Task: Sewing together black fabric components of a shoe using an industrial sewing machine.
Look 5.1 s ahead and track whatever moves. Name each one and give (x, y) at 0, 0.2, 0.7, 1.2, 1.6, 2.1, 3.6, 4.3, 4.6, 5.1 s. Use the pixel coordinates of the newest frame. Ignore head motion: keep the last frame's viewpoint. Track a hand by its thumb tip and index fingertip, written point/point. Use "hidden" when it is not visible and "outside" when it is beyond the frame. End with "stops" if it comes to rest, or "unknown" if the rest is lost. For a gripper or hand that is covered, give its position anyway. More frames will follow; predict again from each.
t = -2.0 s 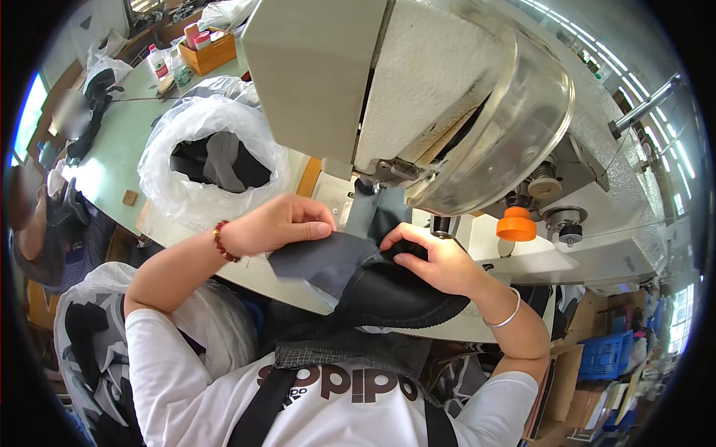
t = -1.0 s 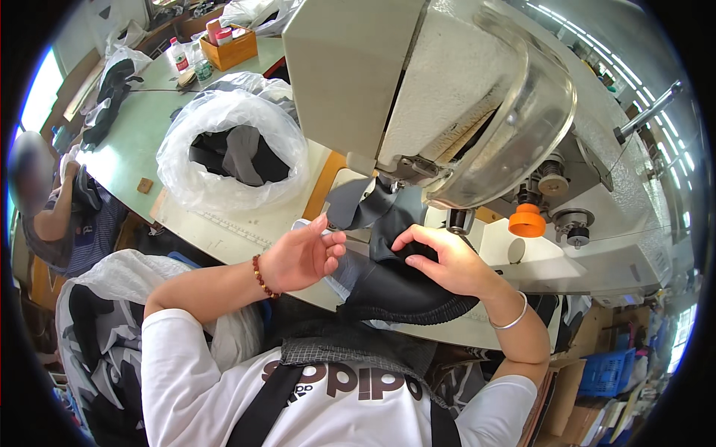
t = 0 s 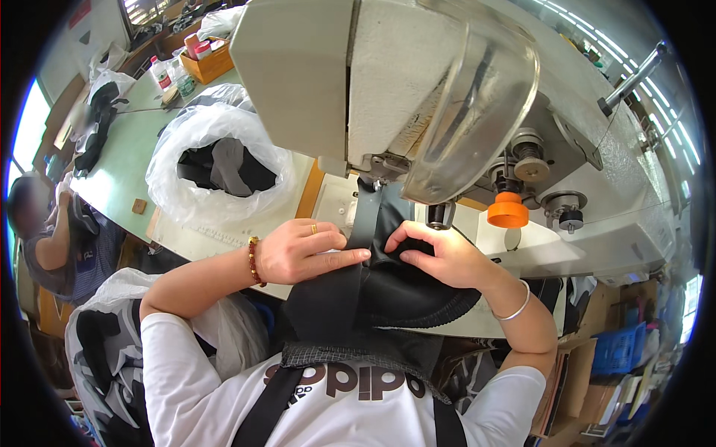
black shoe upper with ribbed cuff: (405, 288) (408, 291) (411, 289) (414, 290) (407, 292) (397, 280) (395, 263) (404, 261) (391, 251) (420, 258)
black fabric strip with wide angular end: (332, 293) (327, 294) (326, 310) (335, 319) (339, 319) (340, 310) (343, 292) (338, 260) (332, 206) (335, 208)
left hand: (331, 265)/(368, 256) (334, 245)/(362, 243) (344, 266)/(350, 253) (346, 268)/(350, 262) (350, 270)/(348, 263) (353, 254)/(352, 249) (354, 245)/(360, 233) (352, 225)/(354, 208) (361, 221)/(357, 212) (357, 220)/(353, 217)
right hand: (403, 258)/(392, 248) (404, 253)/(392, 246) (420, 246)/(411, 230) (420, 269)/(419, 235) (429, 264)/(423, 238) (451, 247)/(438, 238) (432, 247)/(423, 233) (421, 248)/(420, 227) (387, 303)/(396, 248) (378, 293)/(372, 250)

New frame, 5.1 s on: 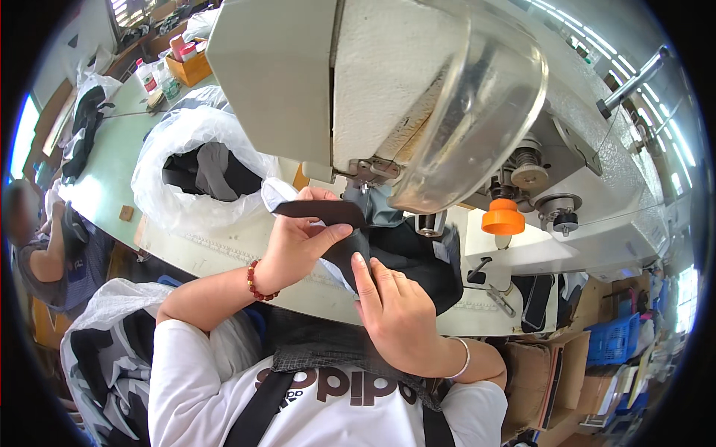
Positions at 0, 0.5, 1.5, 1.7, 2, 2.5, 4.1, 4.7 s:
black shoe upper with ribbed cuff: (409, 260) (407, 260) (379, 277) (383, 281) (379, 290) (376, 302) (383, 276) (386, 263)
black fabric strip with wide angular end: (322, 211) (316, 208) (315, 219) (305, 245) (303, 225) (295, 209) (319, 260) (326, 240)
left hand: (344, 224)/(341, 221) (342, 233)/(342, 219) (343, 235)/(342, 231) (340, 238)/(343, 230) (341, 236)/(343, 231) (337, 232)/(332, 225) (345, 246)/(349, 234) (347, 232)/(358, 218)
right hand: (368, 296)/(361, 254) (360, 310)/(358, 258) (395, 238)/(390, 233) (403, 242)/(399, 237) (408, 255)/(405, 249) (416, 257)/(415, 253) (458, 237)/(430, 215) (425, 261)/(416, 238)

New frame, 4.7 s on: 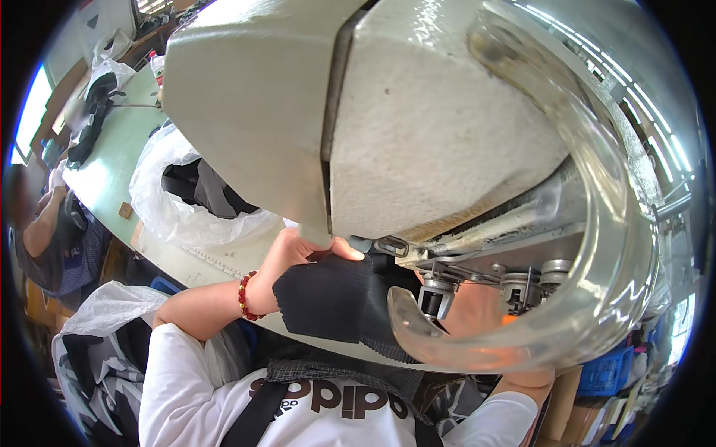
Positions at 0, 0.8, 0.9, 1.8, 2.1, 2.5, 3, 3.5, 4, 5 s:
black shoe upper with ribbed cuff: (383, 307) (364, 296) (378, 290) (448, 294) (451, 289) (456, 287) (422, 286) (381, 286) (381, 289) (372, 287)
black fabric strip with wide angular end: (321, 296) (308, 250) stops
left hand: (345, 274)/(359, 259) (343, 266)/(343, 256) (346, 266)/(349, 258) (370, 247)/(412, 281) (411, 271)/(427, 285) (418, 233)/(425, 261) (404, 270)/(410, 274) (370, 283)/(359, 277) (358, 278)/(333, 259) (357, 269)/(338, 235)
right hand: (424, 306)/(417, 282) (385, 344)/(401, 301) (361, 361)/(375, 314) (394, 311)/(395, 286) (404, 314)/(408, 293) (412, 301)/(400, 274) (413, 313)/(402, 290) (392, 304)/(390, 296) (397, 334)/(404, 290) (370, 314)/(395, 259)

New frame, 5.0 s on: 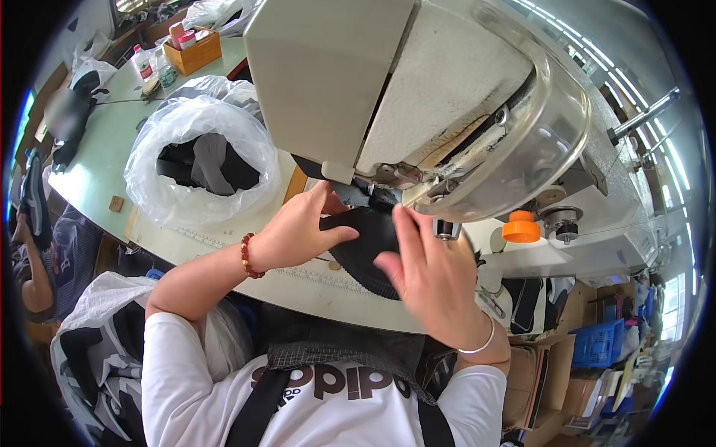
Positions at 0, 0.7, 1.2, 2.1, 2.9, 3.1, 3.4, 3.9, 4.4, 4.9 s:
black shoe upper with ribbed cuff: (375, 246) (365, 241) (355, 249) (367, 257) (398, 240) (400, 240) (405, 236) (397, 251) (395, 260) (372, 255)
black fabric strip with wide angular end: (330, 182) (314, 178) (301, 193) (321, 196) (321, 196) (321, 196) (321, 196) (321, 196) (321, 196) (354, 197)
left hand: (358, 231)/(337, 201) (343, 202)/(348, 196) (337, 214)/(335, 201) (356, 230)/(365, 223) (416, 271)/(421, 243) (380, 267)/(397, 248) (388, 268)/(404, 253) (354, 288)/(376, 258) (328, 263)/(337, 246) (336, 179)/(342, 190)
right hand: (375, 270)/(396, 214) (386, 282)/(379, 216) (377, 290)/(374, 244) (389, 302)/(379, 255) (470, 252)/(424, 219) (473, 251)/(431, 220) (476, 244)/(433, 218) (450, 270)/(415, 242) (443, 268)/(418, 246) (410, 263)/(416, 262)

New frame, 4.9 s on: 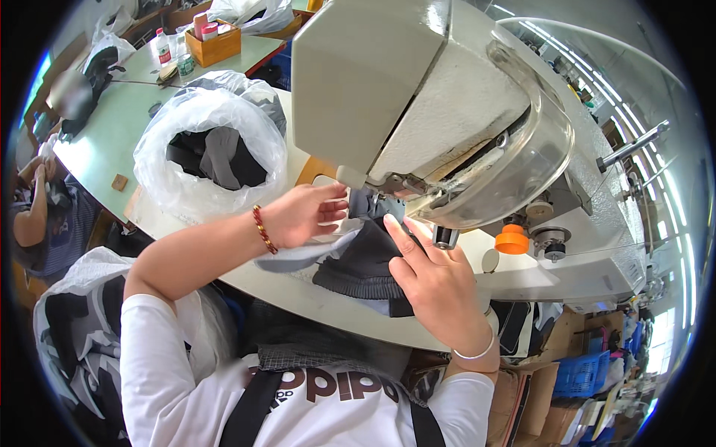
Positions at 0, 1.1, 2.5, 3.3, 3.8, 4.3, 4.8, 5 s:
black shoe upper with ribbed cuff: (369, 263) (355, 261) (352, 264) (350, 276) (346, 267) (352, 279) (370, 269) (375, 267)
black fabric strip with wide angular end: (361, 202) (376, 193) (339, 174) (380, 206) (399, 183) (370, 207) (366, 228) (362, 233)
left hand: (341, 187)/(345, 198) (333, 189)/(338, 181) (337, 225)/(348, 220) (338, 236)/(366, 223) (348, 220)/(361, 205) (331, 237)/(350, 226) (325, 249)/(357, 233) (328, 248)/(354, 235)
right hand: (404, 273)/(410, 273) (390, 272)/(400, 275) (406, 252)/(385, 236) (391, 269)/(376, 253) (381, 276)/(379, 276) (379, 281)/(381, 278) (421, 254)/(382, 237) (391, 270)/(386, 239)

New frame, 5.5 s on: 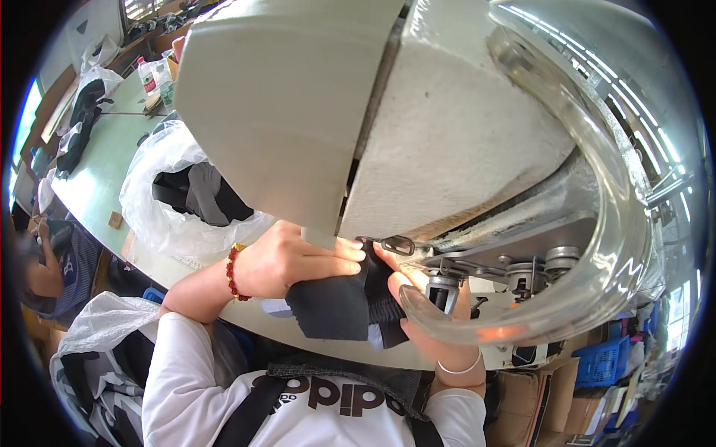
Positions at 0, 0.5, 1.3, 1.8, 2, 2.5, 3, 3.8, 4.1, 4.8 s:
black shoe upper with ribbed cuff: (379, 299) (377, 298) (378, 300) (383, 297) (382, 299) (364, 293) (364, 292) (373, 297) (373, 295) (361, 288)
black fabric strip with wide angular end: (330, 305) (329, 301) (330, 298) (335, 293) (336, 291) (293, 236) (287, 233) (329, 283) (331, 281) (315, 252)
left hand: (325, 277)/(353, 266) (329, 270)/(353, 262) (332, 281)/(350, 267) (336, 272)/(352, 259) (335, 274)/(355, 262) (342, 251)/(348, 235) (324, 246)/(336, 241) (332, 296)/(349, 267) (330, 282)/(347, 265) (317, 259)/(341, 250)
right hand: (419, 302)/(406, 274) (470, 274)/(393, 273) (458, 279)/(413, 268) (450, 282)/(418, 267) (396, 330)/(402, 275) (412, 294)/(399, 249) (404, 288)/(397, 243) (396, 287)/(395, 241) (394, 286)/(392, 240) (398, 292)/(407, 250)

